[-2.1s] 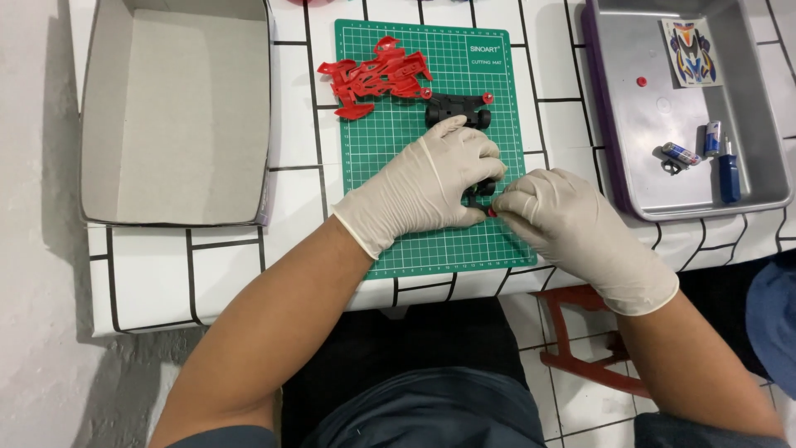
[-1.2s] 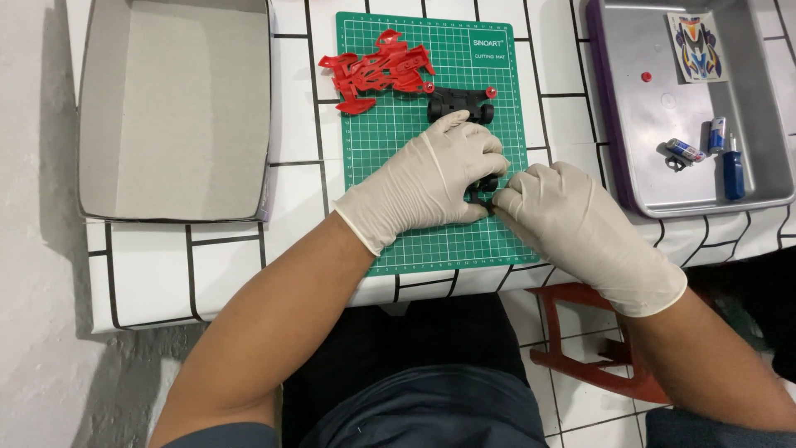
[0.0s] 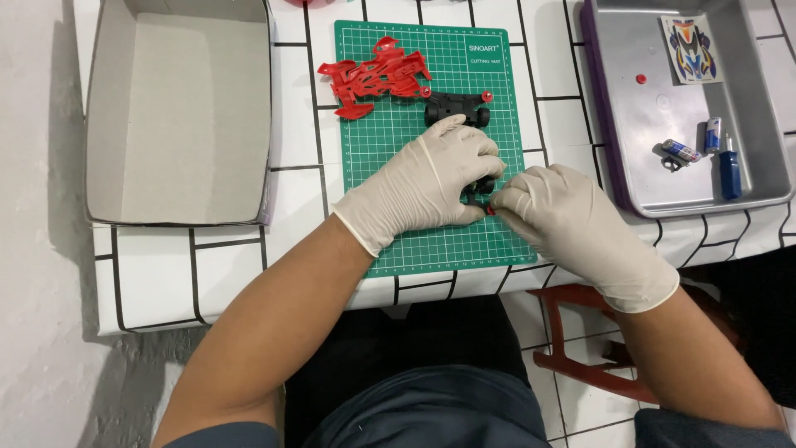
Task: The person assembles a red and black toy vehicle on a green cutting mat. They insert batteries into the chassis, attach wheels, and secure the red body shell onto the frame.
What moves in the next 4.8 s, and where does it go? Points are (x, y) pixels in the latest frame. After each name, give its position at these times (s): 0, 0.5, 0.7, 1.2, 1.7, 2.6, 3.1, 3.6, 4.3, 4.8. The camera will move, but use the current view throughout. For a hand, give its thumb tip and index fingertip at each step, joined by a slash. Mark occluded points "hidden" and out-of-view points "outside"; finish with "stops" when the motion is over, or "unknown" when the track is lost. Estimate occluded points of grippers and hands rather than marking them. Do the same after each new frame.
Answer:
small red guide roller: (641, 78) (641, 78) (641, 78) (641, 78) (641, 78) (641, 78) hidden hidden (460, 221) (431, 213)
left hand: (485, 217)/(492, 179) (485, 216)/(493, 178) (485, 218)/(496, 177) (474, 110)/(477, 90) (456, 99)/(462, 83) (459, 109)/(463, 89) (459, 107)/(464, 90) (457, 103)/(461, 85) (421, 206)/(412, 194) (442, 228)/(433, 217)
right hand: (500, 206)/(505, 207) (500, 209)/(513, 209) (517, 216)/(517, 201) (721, 177)/(691, 161) (705, 168)/(686, 165) (512, 170)/(510, 162) (627, 107)/(620, 89) (635, 78)/(637, 74) (456, 234)/(453, 213) (427, 220)/(430, 206)

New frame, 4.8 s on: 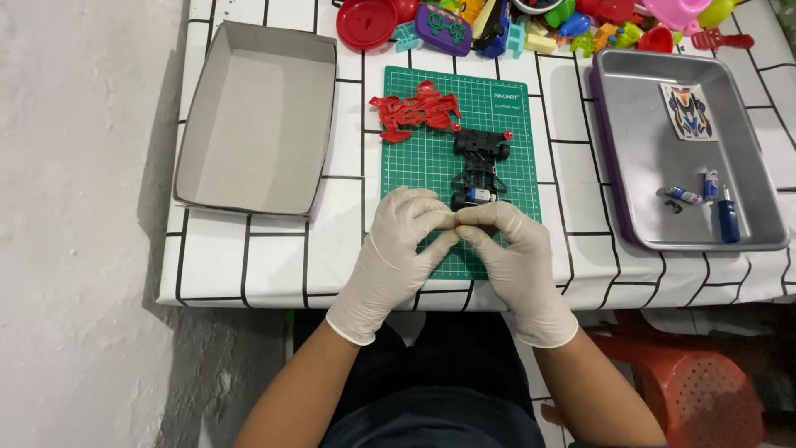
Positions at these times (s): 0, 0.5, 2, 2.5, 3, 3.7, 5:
left hand: (465, 237)/(458, 228) (456, 233)/(448, 239) (445, 238)/(442, 226) (442, 232)/(448, 230) (442, 227)/(449, 218) stops
right hand: (453, 229)/(457, 217) (449, 239)/(450, 219) (448, 230)/(447, 216) (634, 171)/(633, 147) (661, 143)/(654, 144) (544, 196)/(530, 184) (518, 195)/(516, 189)

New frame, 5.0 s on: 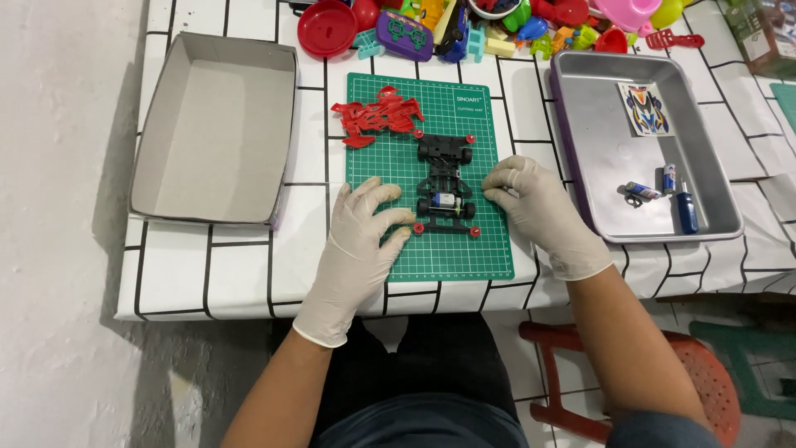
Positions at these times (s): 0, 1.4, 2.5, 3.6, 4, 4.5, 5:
right hand: (485, 194)/(482, 188) (423, 225)/(422, 220) (423, 230)/(425, 224) (422, 229)/(433, 228) (420, 232)/(431, 229) (436, 222)/(436, 219) (425, 226)/(423, 228)

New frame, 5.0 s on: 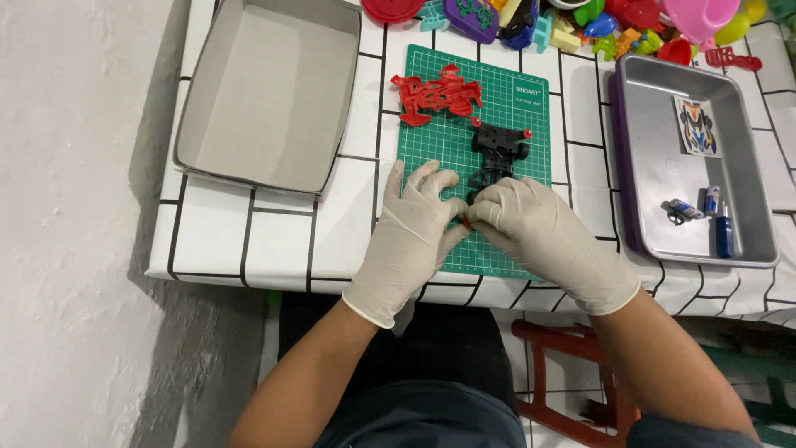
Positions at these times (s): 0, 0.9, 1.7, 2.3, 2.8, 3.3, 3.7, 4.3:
red toy car body shell: (437, 95) (437, 95) (437, 95) (457, 94) (473, 68) (474, 44) (474, 35) (484, 83)
black toy car chassis: (498, 159) (498, 159) (498, 159) (495, 181) (495, 191) (489, 154) (488, 129) (488, 140)
small red guide roller: (468, 223) (468, 223) (468, 223) (468, 223) (463, 240) (460, 197) (460, 173) (467, 173)
left hand: (471, 229)/(458, 215) (468, 217)/(460, 208) (471, 225)/(463, 218) (454, 132)/(454, 51) (485, 93)/(476, 25) (495, 63)/outside (497, 57)/outside (487, 44)/(503, 58)
right hand: (474, 219)/(474, 221) (476, 220)/(479, 224) (496, 220)/(494, 214) (498, 132)/(504, 106) (498, 166)/(491, 125) (501, 137)/(505, 92) (501, 124)/(504, 78) (498, 127)/(535, 60)

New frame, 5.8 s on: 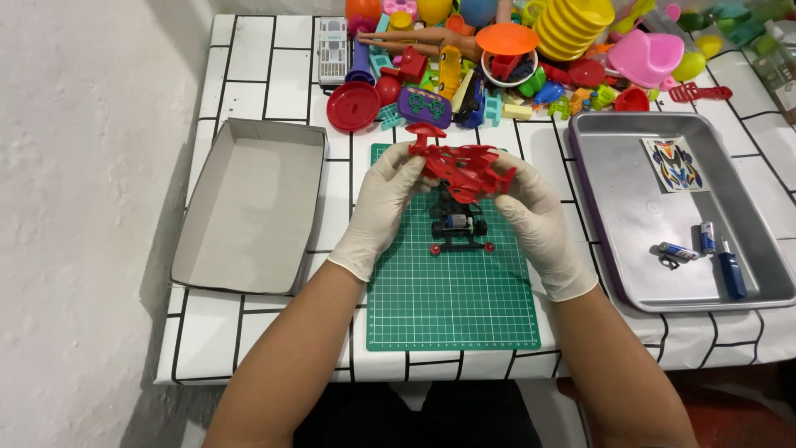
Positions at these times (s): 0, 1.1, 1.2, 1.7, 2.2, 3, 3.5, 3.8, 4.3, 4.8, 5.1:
red toy car body shell: (461, 168) (454, 196) (452, 194) (453, 191) (453, 197) (451, 199) (457, 191) (462, 174) (458, 183) (461, 191) (463, 194)
black toy car chassis: (458, 214) (458, 214) (458, 214) (458, 214) (458, 214) (458, 214) (456, 203) (463, 178) (459, 183) (462, 190) (464, 192)
left hand: (423, 157)/(428, 145) (448, 203)/(429, 142) (446, 203)/(432, 141) (441, 202)/(435, 145) (438, 200)/(435, 147) (415, 176)/(426, 140) (456, 199)/(438, 191) (462, 184)/(447, 157) (470, 180)/(455, 159) (471, 188)/(458, 167) (470, 187)/(459, 165)
right hand: (499, 195)/(496, 153) (463, 233)/(454, 200) (464, 238)/(450, 203) (461, 230)/(452, 194) (460, 240)/(449, 202) (473, 211)/(472, 191) (456, 234)/(468, 192) (458, 210)/(475, 168) (451, 223)/(466, 163) (453, 213)/(455, 169) (453, 214)/(453, 181)

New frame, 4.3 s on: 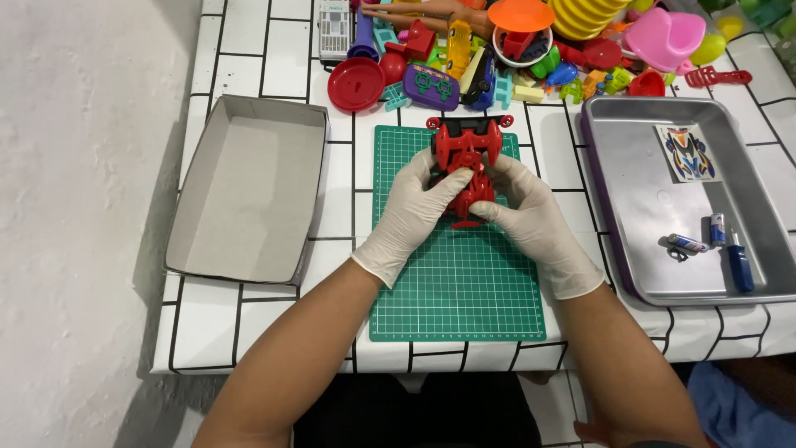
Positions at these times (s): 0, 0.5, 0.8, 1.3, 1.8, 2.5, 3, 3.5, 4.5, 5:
red toy car body shell: (469, 171) (473, 179) (474, 182) (471, 186) (445, 167) (444, 168) (446, 166) (446, 166) (437, 173) (434, 172)
black toy car chassis: (469, 171) (473, 178) (474, 180) (471, 184) (441, 173) (439, 170) (440, 169) (442, 176) (437, 190) (437, 188)
left hand: (481, 167)/(466, 145) (482, 177)/(468, 153) (481, 175)/(470, 151) (484, 177)/(477, 159) (459, 154)/(454, 138) (466, 159)/(457, 132) (460, 159)/(457, 137) (460, 160)/(457, 133) (451, 167)/(445, 159) (447, 168)/(445, 164)
right hand: (459, 212)/(477, 149) (463, 203)/(466, 156) (463, 204)/(463, 169) (461, 203)/(454, 169) (444, 230)/(444, 180) (457, 207)/(448, 178) (455, 207)/(452, 177) (448, 210)/(457, 170) (455, 212)/(449, 192) (441, 226)/(442, 182)

